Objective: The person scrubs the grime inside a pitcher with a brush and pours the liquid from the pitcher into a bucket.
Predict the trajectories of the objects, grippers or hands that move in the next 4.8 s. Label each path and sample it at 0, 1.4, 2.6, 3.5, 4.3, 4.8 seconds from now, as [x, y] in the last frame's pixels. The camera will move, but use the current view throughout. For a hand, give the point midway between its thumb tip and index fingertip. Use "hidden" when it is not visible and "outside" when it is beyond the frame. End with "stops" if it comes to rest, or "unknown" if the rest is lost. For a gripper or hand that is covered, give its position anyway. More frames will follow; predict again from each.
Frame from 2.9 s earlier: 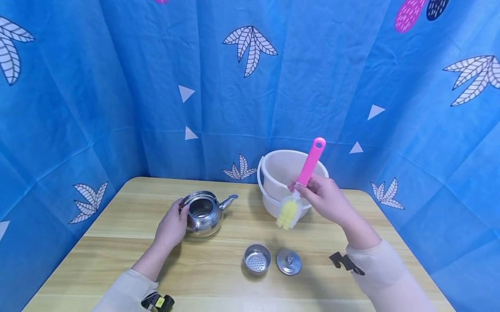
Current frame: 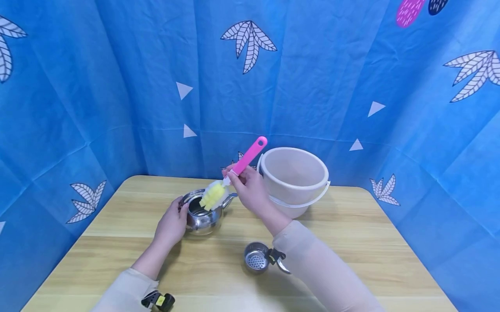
pink-handled bottle brush with yellow sponge head: [235, 172] [221, 181] [212, 184] [208, 185] stops
right hand: [222, 172] [208, 183] [201, 187] [196, 190] stops

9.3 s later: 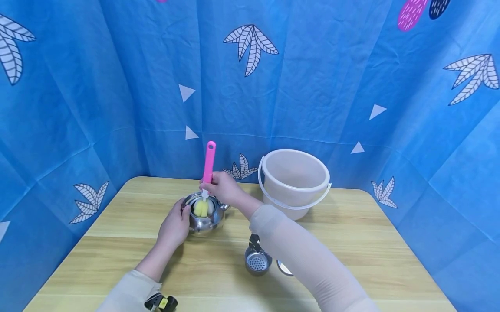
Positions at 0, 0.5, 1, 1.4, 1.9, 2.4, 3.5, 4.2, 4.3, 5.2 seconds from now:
pink-handled bottle brush with yellow sponge head: [207, 179] [208, 179] [208, 180] [209, 181] [210, 182] [211, 182] [206, 186] stops

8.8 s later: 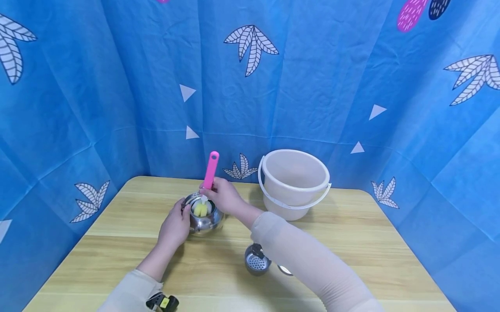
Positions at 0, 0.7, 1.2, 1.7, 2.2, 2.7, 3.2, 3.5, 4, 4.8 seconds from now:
pink-handled bottle brush with yellow sponge head: [208, 184] [208, 185] [207, 186] [205, 189] [203, 191] [201, 193] [199, 195] [199, 195] [200, 192] [202, 189]
right hand: [196, 191] [196, 190] [195, 191] [193, 193] stops

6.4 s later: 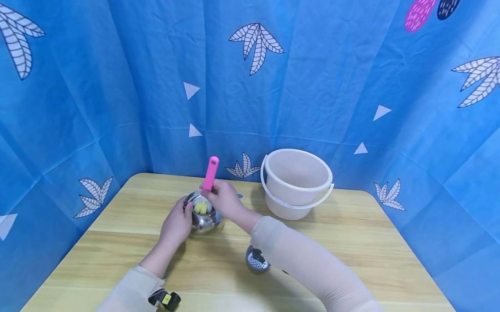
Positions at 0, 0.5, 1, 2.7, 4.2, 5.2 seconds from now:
pink-handled bottle brush with yellow sponge head: [208, 185] [210, 185] [213, 182] [221, 180] [230, 178] [241, 178]
right hand: [196, 191] [198, 189] [201, 185] [208, 183] [217, 180] [228, 179]

